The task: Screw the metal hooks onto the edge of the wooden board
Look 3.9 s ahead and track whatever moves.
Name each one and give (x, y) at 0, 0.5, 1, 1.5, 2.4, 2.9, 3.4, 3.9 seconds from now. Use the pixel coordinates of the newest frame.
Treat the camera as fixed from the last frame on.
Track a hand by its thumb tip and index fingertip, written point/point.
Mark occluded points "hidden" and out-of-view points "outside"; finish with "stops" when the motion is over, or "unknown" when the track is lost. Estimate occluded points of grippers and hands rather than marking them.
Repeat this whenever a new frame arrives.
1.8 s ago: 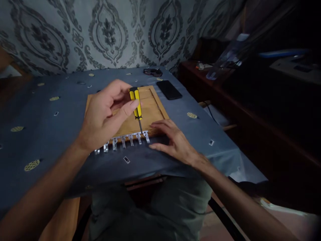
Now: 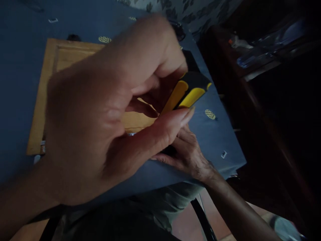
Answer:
right hand: (151, 158)/(147, 130) (156, 162)/(146, 132) (150, 161)/(146, 133) (146, 159)/(145, 134) (143, 156)/(145, 133) (144, 155)/(145, 133) (162, 171)/(155, 128) unknown

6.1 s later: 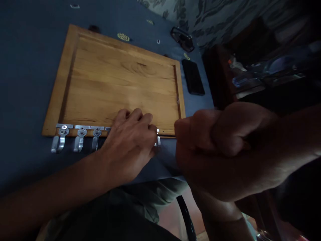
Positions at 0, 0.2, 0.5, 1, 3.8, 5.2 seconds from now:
yellow and black screwdriver: hidden hidden (186, 139) (178, 135) (202, 127) (238, 137)

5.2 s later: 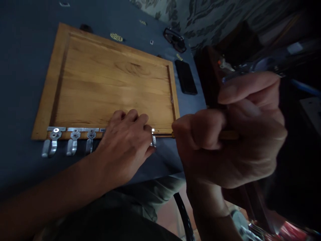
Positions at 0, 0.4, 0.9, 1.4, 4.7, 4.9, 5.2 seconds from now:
yellow and black screwdriver: (226, 135) (168, 134) (185, 135) (195, 136) hidden hidden (233, 172)

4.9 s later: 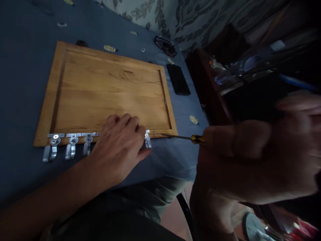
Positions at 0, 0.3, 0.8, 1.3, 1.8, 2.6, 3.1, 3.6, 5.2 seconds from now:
yellow and black screwdriver: hidden (211, 161) (209, 199) (213, 221) (214, 205) (224, 109) (178, 120) stops
silver metal hook: hidden hidden hidden hidden hidden hidden (59, 24) (63, 31) hidden
left hand: (146, 148)/(139, 138) (145, 146)/(139, 137) (143, 188)/(151, 173) (137, 206)/(142, 199) (121, 224)/(129, 206) (32, 36)/(31, 37) (60, 22)/(52, 16) (65, 29)/(57, 22) unknown

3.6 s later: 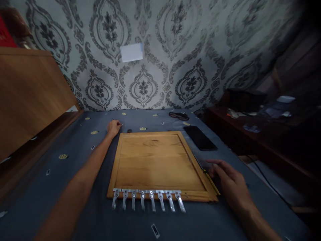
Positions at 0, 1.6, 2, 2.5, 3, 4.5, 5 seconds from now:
silver metal hook: (121, 125) hidden (112, 136) (114, 133) (146, 172) (203, 209) (191, 202)
right hand: (208, 162)/(205, 162) (207, 164)/(205, 163) (206, 164)/(205, 163) (198, 164)/(197, 160) (147, 176)/(141, 179) (207, 217)/(203, 219) (192, 212)/(191, 216)

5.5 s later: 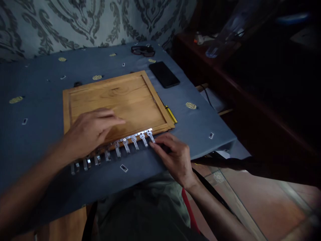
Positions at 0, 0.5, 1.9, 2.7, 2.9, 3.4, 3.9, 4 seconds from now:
left hand: (111, 120)/(125, 122) (135, 127)/(141, 133) (135, 133)/(140, 136) (142, 134)/(136, 140) (141, 132)/(137, 139) (138, 130)/(144, 131) (153, 125)/(155, 130) (152, 125)/(154, 130)
right hand: (151, 142)/(150, 146) (152, 141)/(151, 145) (155, 144)/(151, 144) (154, 144)/(150, 134) (154, 143)/(149, 135) (153, 141)/(148, 138) stops

